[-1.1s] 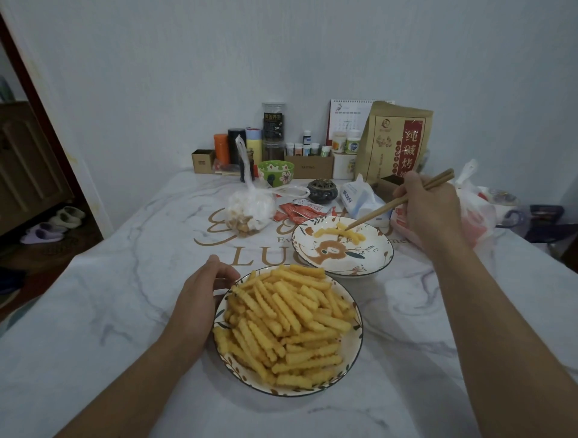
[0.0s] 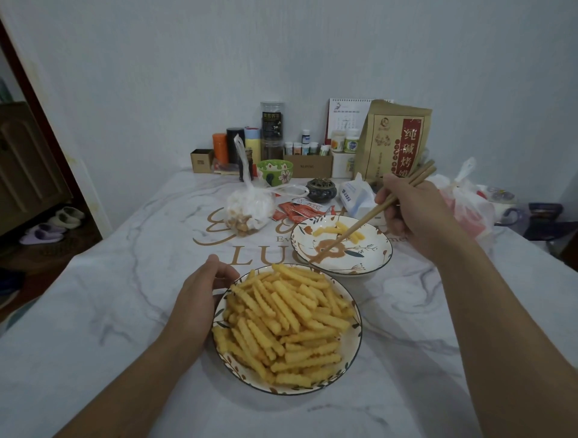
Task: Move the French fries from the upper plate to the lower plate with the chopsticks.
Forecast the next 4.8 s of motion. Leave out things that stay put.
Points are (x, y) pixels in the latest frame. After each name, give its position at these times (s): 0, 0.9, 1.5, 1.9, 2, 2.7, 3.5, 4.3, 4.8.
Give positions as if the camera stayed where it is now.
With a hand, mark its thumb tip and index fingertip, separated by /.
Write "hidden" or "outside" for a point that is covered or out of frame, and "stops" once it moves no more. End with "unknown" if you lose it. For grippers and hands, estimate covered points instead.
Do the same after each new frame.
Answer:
pair of wooden chopsticks: (375, 212) (378, 203) (369, 215) (391, 206) (389, 209) (398, 187) (371, 201) (367, 212) (357, 219)
crinkle-cut French fry: (342, 230) (312, 254) (312, 274) hidden hidden hidden hidden hidden hidden
long crinkle-cut French fry: (344, 234) (344, 234) (344, 234) (344, 234) (344, 234) (324, 226) (299, 286) stops
right hand: (387, 174)/(379, 200) (404, 156)/(381, 191) (382, 166)/(371, 203) (404, 180)/(389, 200) (401, 187)/(387, 203) (431, 146)/(403, 179) (382, 149)/(377, 188) (379, 182)/(369, 205) (367, 191)/(351, 215)

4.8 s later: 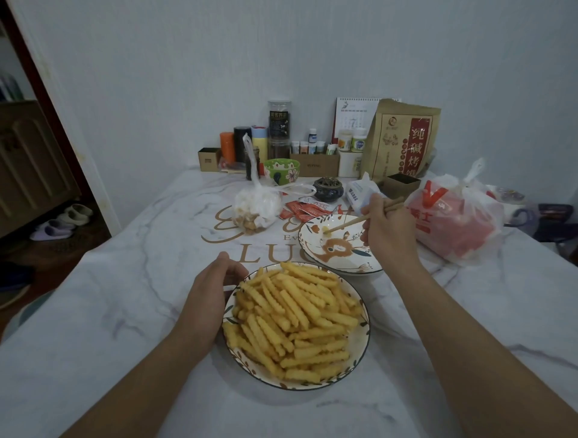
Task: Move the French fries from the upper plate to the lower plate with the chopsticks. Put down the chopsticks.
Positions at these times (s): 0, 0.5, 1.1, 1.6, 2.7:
pair of wooden chopsticks: (366, 218) (440, 234) (453, 286) (442, 275) (416, 278)
short French fry piece: (326, 231) (334, 282) hidden hidden hidden
left hand: (220, 252)/(246, 279) (221, 253)/(243, 276) (217, 250)/(239, 279) (213, 252)/(235, 275) (224, 269)/(241, 279)
right hand: (375, 191)/(359, 214) (476, 188)/(453, 221) (471, 222)/(452, 275) (463, 215)/(448, 262) (425, 293)/(412, 279)

